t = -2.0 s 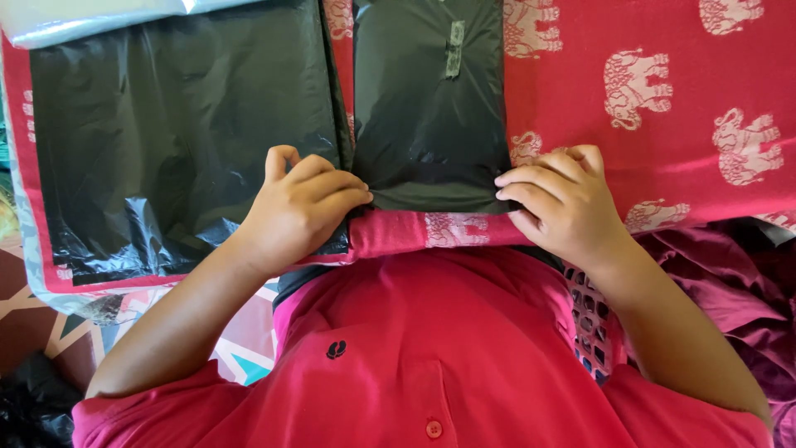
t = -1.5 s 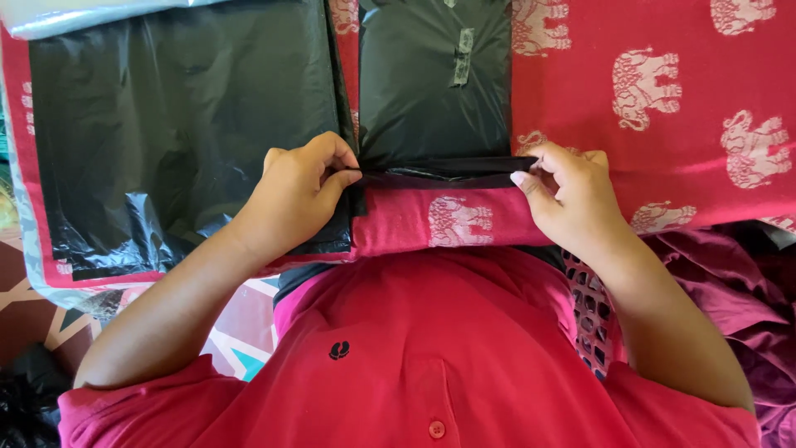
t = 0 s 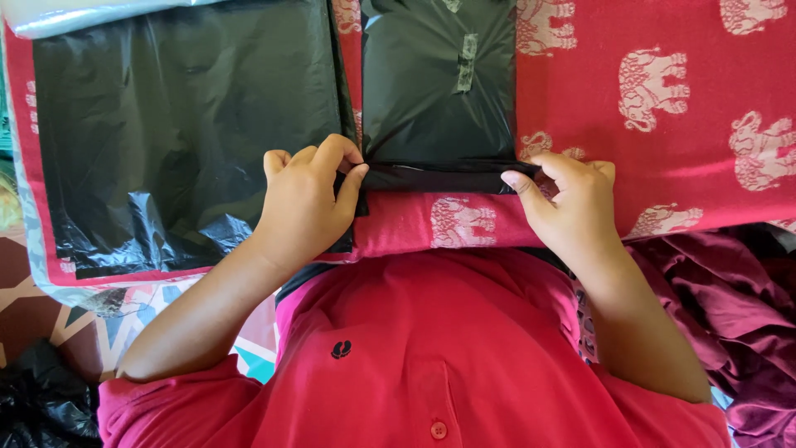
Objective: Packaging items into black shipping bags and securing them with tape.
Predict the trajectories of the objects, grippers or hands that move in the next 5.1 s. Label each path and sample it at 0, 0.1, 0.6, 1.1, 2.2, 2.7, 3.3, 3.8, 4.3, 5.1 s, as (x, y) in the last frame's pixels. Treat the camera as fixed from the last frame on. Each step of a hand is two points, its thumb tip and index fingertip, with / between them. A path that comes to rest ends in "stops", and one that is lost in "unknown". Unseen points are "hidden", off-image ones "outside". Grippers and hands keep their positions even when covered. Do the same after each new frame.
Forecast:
black plastic parcel: (439, 87) (438, 88) (442, 88) (438, 78) (442, 25) (430, 14) (433, 18) (430, 22) stops
left hand: (362, 169)/(356, 166) (359, 166)/(355, 163) (366, 165)/(355, 146) (420, 184)/(418, 157) (395, 138)/(394, 98) (394, 129)/(395, 122) (391, 129)/(379, 128) (388, 131)/(362, 119) (366, 157)/(353, 124) (355, 136)/(350, 121)
right hand: (507, 177)/(527, 167) (505, 177)/(525, 167) (507, 177)/(524, 163) (505, 170)/(519, 153) (511, 120)/(519, 109) (488, 149)/(494, 118) (506, 126)/(516, 132) (506, 130)/(528, 136) (507, 130)/(533, 139) (503, 135)/(532, 143)

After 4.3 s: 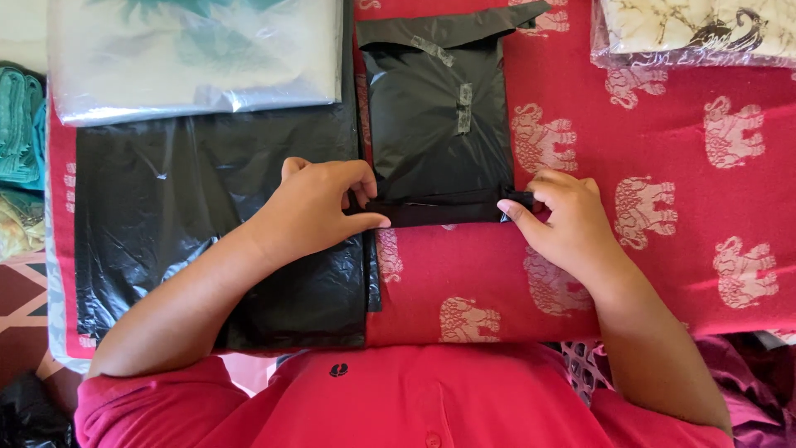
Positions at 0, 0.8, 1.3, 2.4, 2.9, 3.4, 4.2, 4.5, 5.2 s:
black plastic parcel: (439, 119) (439, 118) (439, 117) (441, 118) (441, 117) (443, 120) (451, 126) (427, 121) (422, 114)
left hand: (382, 224)/(373, 196) (372, 205)/(370, 192) (367, 192)/(360, 159) (321, 245)/(339, 152) (83, 322)/(207, 172) (428, 231)/(451, 216) (437, 245)/(466, 210) (439, 241)/(467, 206) (437, 231)/(465, 204)
right hand: (507, 207)/(530, 216) (503, 211)/(530, 219) (500, 206)/(522, 212) (496, 205)/(527, 219) (497, 205)/(531, 221) (507, 217)/(532, 219) outside outside outside

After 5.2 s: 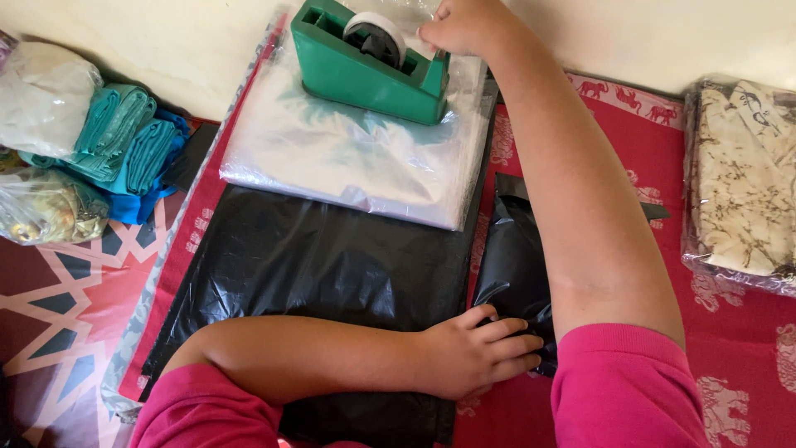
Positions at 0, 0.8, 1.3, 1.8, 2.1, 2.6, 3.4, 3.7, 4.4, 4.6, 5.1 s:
black plastic parcel: (515, 261) (524, 265) (526, 265) (524, 265) (520, 264) (514, 265) (501, 281) stops
left hand: (499, 374)/(536, 359) (497, 377)/(536, 360) (499, 376)/(537, 358) (499, 375)/(537, 360) (498, 379)/(536, 361) (501, 378)/(534, 364) outside/(476, 423) (402, 158)/(418, 111) (429, 65)/(430, 40) stops
right hand: (420, 36)/(434, 40) (445, 38)/(473, 62) (443, 50)/(462, 68) (447, 55)/(455, 67) (443, 56)/(446, 77) (452, 74)/(447, 81) (439, 51)/(443, 77) (440, 50)/(442, 75) (445, 27)/(442, 39) (439, 28)/(460, 54) (432, 44)/(447, 74)

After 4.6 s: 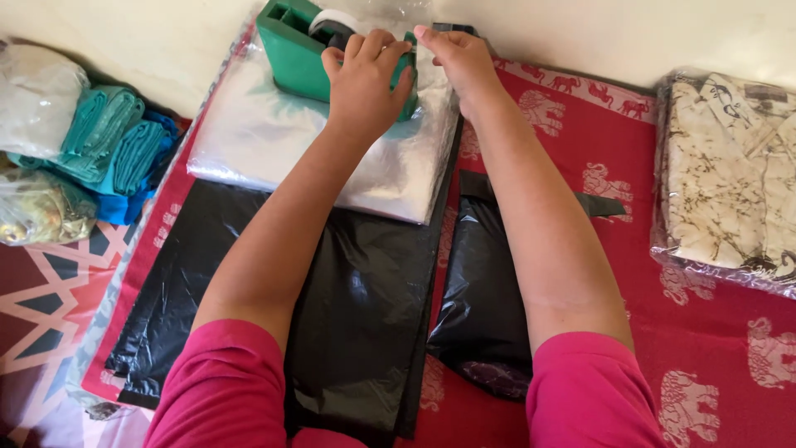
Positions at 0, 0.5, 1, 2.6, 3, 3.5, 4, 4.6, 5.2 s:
black plastic parcel: (485, 286) (485, 286) (485, 286) (485, 286) (485, 286) (501, 273) (502, 274) (499, 264) (496, 265)
strip of clear tape: hidden hidden hidden (689, 244) (650, 397) (571, 391) (551, 400) (600, 369) (602, 376)
left hand: (406, 66)/(404, 44) (406, 66)/(404, 44) (406, 65)/(406, 43) (421, 74)/(415, 36) (487, 312)/(522, 272) (454, 381)/(476, 364) (477, 387)/(474, 383) (464, 354)/(466, 347) (450, 363)/(451, 343)
right hand: (416, 33)/(437, 58) (411, 49)/(426, 78) (411, 46)/(415, 76) (662, 319)/(701, 287) outside/(624, 395) (553, 420)/(566, 392) (559, 415)/(541, 401) (555, 402)/(579, 370) (557, 406)/(579, 374)

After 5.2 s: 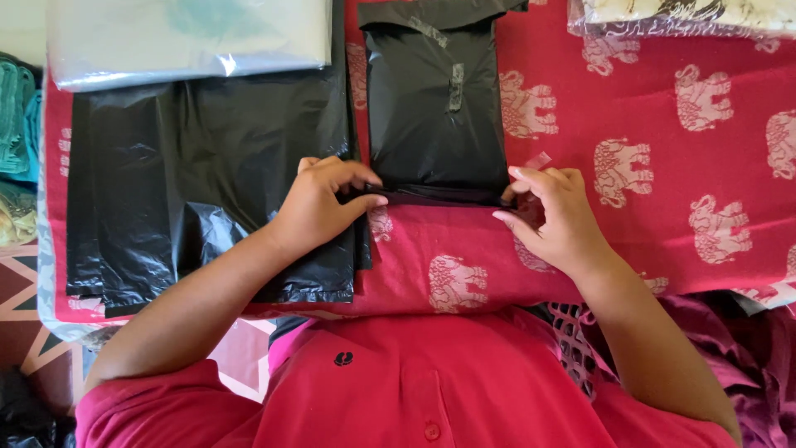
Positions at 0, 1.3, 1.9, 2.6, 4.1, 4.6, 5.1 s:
black plastic parcel: (435, 103) (444, 137) (440, 130) (438, 130) (442, 117) stops
strip of clear tape: (536, 163) (547, 184) (554, 179) (553, 177) (672, 123) (493, 189) (479, 194)
left hand: (383, 202)/(377, 182) (373, 218)/(367, 212) (370, 212)/(361, 207) (357, 212)/(350, 192) (426, 238)/(446, 203) (449, 207)/(445, 205) (448, 208)/(456, 200)
right hand: (501, 209)/(511, 168) (508, 247)/(522, 194) (511, 236)/(529, 189) (508, 229)/(527, 180) (584, 187)/(632, 129) (512, 256)/(490, 209) (506, 260)/(483, 218)

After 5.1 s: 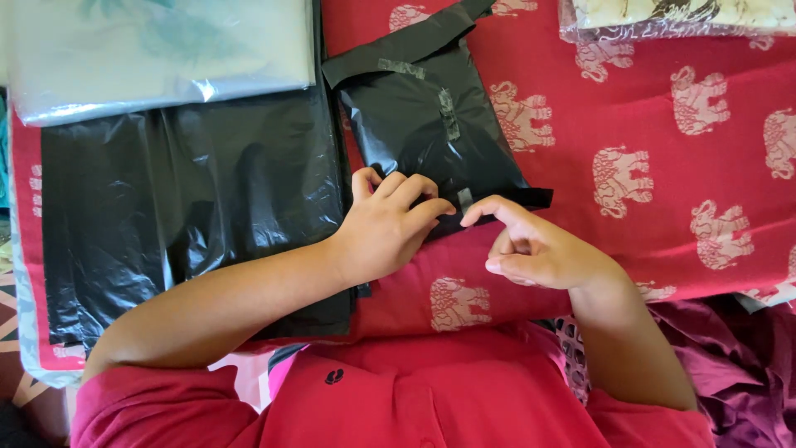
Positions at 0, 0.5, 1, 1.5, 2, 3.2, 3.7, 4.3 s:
black plastic parcel: (427, 131) (426, 130) (428, 125) (427, 136) (427, 141) (441, 140) stops
strip of clear tape: (465, 200) (538, 157) (542, 167) (544, 171) (562, 174) (579, 166) (576, 160) (597, 154)
left hand: (436, 215)/(443, 207) (436, 218)/(444, 202) (439, 240)/(437, 216) (430, 237)/(425, 234) (429, 245)/(425, 248) (401, 217)/(381, 216) (443, 238)/(447, 234) (434, 233)/(439, 221)
right hand: (496, 264)/(470, 223) (493, 224)/(509, 155) (507, 237)/(509, 168) (514, 238)/(514, 172) (507, 243)/(523, 176) (522, 224)/(560, 171) (522, 223)/(560, 159) (527, 219)/(571, 151)

